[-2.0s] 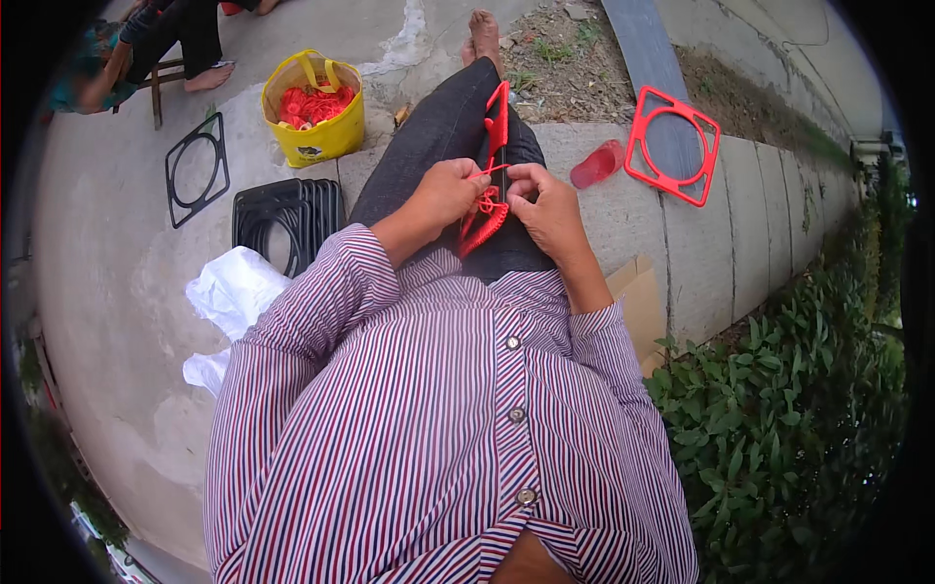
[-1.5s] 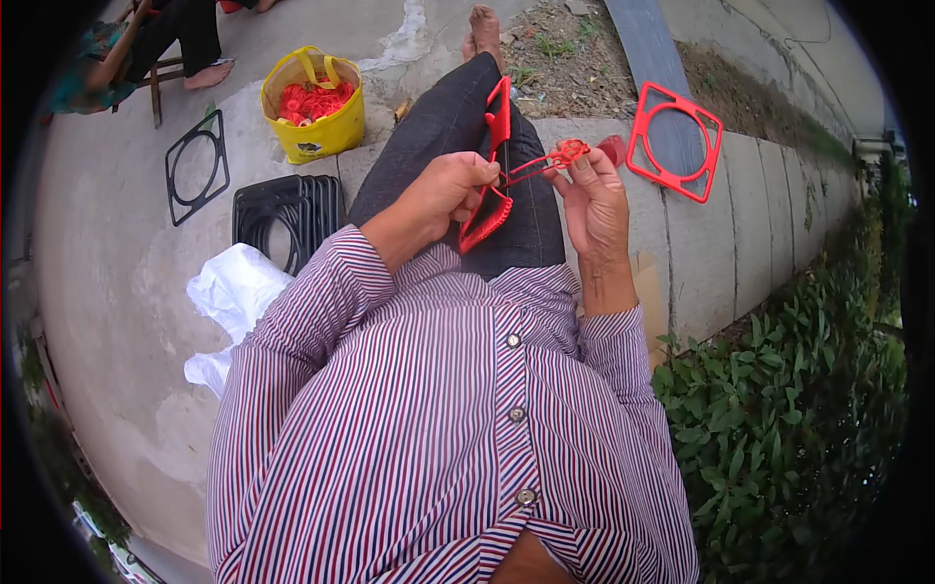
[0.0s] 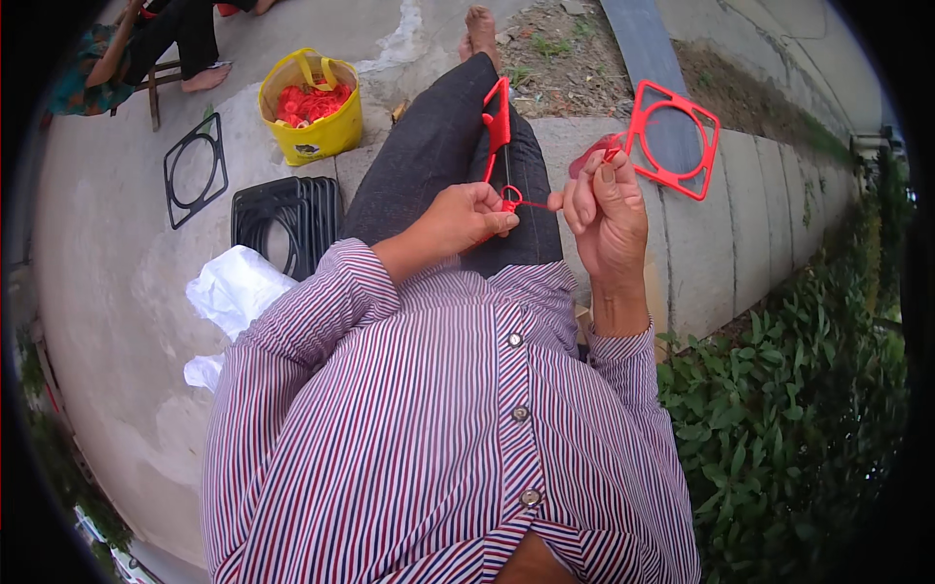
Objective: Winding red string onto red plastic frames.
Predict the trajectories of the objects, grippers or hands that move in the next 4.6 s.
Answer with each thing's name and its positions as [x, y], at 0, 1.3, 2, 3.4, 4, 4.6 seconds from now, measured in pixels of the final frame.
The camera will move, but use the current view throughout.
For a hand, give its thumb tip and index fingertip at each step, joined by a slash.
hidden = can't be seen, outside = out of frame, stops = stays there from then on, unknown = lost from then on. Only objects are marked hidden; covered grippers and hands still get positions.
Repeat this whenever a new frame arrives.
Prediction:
square plastic frame partly wrapped in red: [497, 161] [490, 168] [490, 151] [494, 139] [496, 128] [494, 129]
red string: [546, 204] [506, 198] [528, 160] [541, 215] [545, 223] [532, 216]
left hand: [513, 221]/[503, 216] [487, 196]/[483, 201] [486, 161]/[491, 166] [539, 195]/[536, 197] [537, 215]/[533, 206] [527, 222]/[524, 220]
right hand: [607, 175]/[589, 173] [517, 193]/[522, 178] [554, 158]/[551, 155] [551, 219]/[550, 220] [552, 218]/[549, 213] [543, 205]/[541, 204]

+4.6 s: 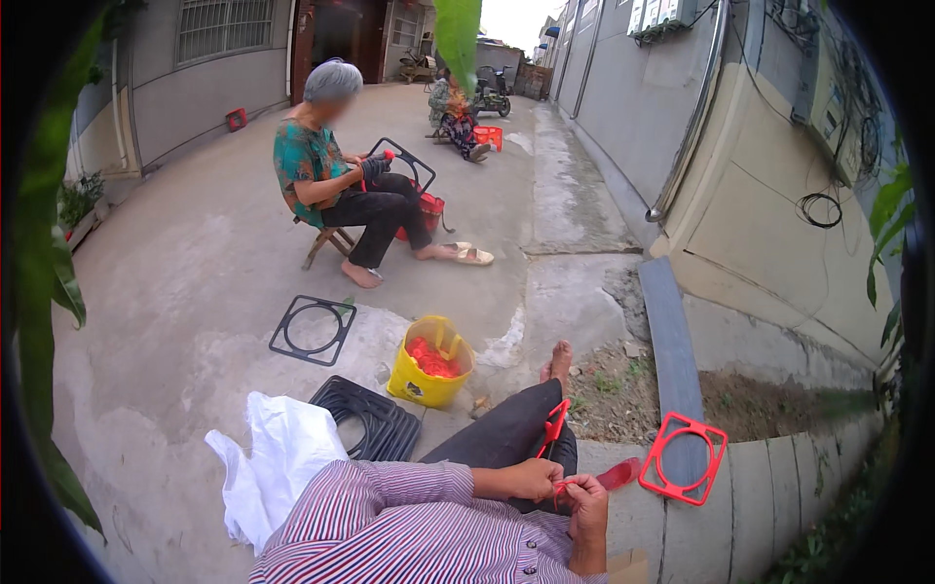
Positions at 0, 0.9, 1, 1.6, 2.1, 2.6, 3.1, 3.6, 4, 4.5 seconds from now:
square plastic frame partly wrapped in red: [554, 429] [553, 426] [553, 429] [545, 447] stops
red string: [561, 488] [561, 481] [566, 486] [586, 483] [595, 504] [583, 504] [580, 502] [554, 454] [531, 456] [593, 468]
left hand: [556, 491]/[554, 490] [562, 495]/[544, 501] [567, 484]/[552, 493] [530, 392]/[516, 411] [539, 425]/[525, 440] [571, 510]/[574, 513] [546, 518]/[546, 523] [528, 444]/[531, 445] [529, 478]/[531, 474] [541, 481]/[537, 479]
right hand: [570, 482]/[569, 481] [579, 475]/[576, 477] [581, 483]/[577, 486] [682, 498]/[675, 497] [674, 505]/[671, 495] [636, 498]/[632, 486] [598, 507]/[598, 502] [574, 465]/[568, 463] [536, 476]/[540, 473] [655, 456]/[647, 459]

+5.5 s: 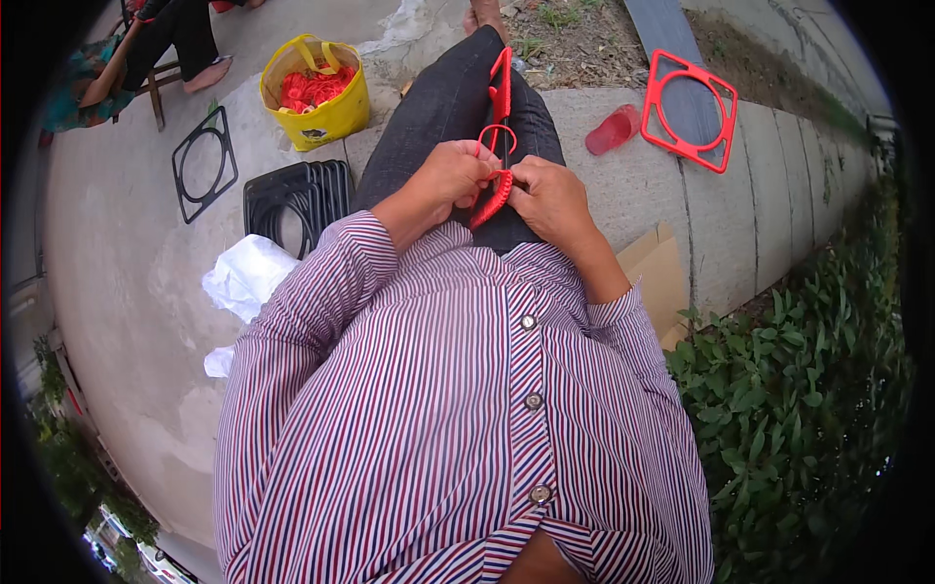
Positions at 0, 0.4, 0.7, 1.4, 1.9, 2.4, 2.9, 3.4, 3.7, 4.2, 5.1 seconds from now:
red string: [497, 128] [498, 148] [541, 147] [580, 233] [530, 152] [571, 179] [578, 137] [501, 150] [519, 157] [575, 212] [543, 181]
left hand: [497, 165]/[496, 165] [509, 154]/[504, 159] [498, 144]/[500, 153] [501, 186]/[511, 179] [489, 167]/[490, 166] [521, 204]/[506, 203] [502, 163]/[496, 175] [493, 166]/[490, 166] [501, 156]/[496, 161] [497, 159]/[497, 159] [514, 193]/[508, 182]
right hand: [506, 190]/[509, 180] [515, 160]/[510, 152] [605, 105]/[588, 115] [625, 211]/[617, 226] [553, 157]/[546, 163] [625, 182]/[625, 198] [600, 163]/[599, 155] [524, 173]/[520, 160] [541, 143]/[534, 148] [637, 193]/[633, 202] [571, 176]/[566, 185]

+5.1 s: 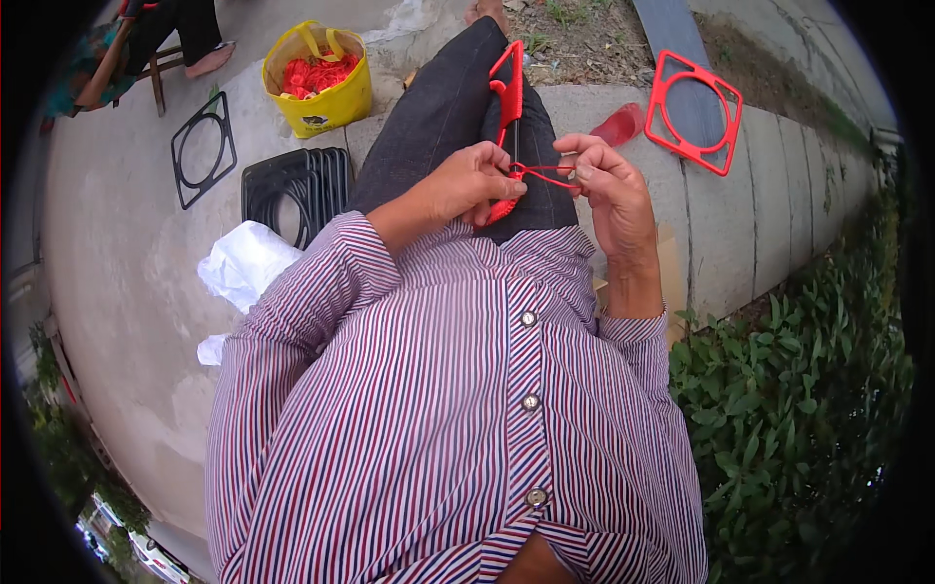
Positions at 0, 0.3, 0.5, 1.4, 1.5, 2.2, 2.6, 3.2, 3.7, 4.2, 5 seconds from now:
red string: [546, 174] [547, 188] [564, 170] [503, 144] [509, 149] [508, 147] [542, 168] [526, 171] [514, 157] [529, 183] [520, 154]
left hand: [516, 186]/[510, 174] [530, 194]/[518, 195] [533, 194]/[518, 198] [497, 159]/[498, 155] [504, 162]/[504, 159] [508, 148]/[502, 150] [508, 160]/[516, 167] [517, 167]/[519, 159] [501, 178]/[499, 175] [523, 191]/[515, 197] [501, 174]/[501, 176]
right hand: [576, 169]/[570, 178] [578, 189]/[576, 199] [611, 158]/[604, 171] [528, 173]/[523, 170] [522, 175]/[520, 172] [516, 164]/[514, 157] [598, 145]/[593, 152] [540, 175]/[543, 179] [522, 170]/[523, 165] [551, 198]/[543, 185] [524, 159]/[524, 158]

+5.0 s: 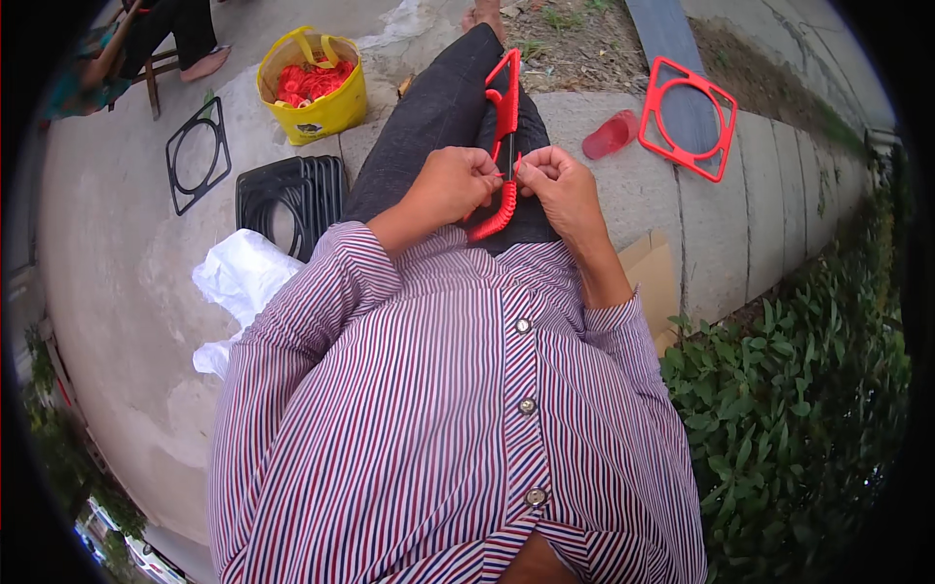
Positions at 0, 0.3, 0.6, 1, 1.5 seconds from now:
red string: [514, 165] [510, 169] [507, 168] [528, 182] [516, 181]
left hand: [495, 185]/[495, 187] [501, 176]/[497, 175] [499, 164]/[501, 173] [504, 166]/[519, 182] [492, 184]/[496, 163]
right hand: [518, 170]/[518, 169] [514, 169]/[513, 166] [515, 170]/[514, 170] [556, 164]/[550, 169] [526, 178]/[525, 176]

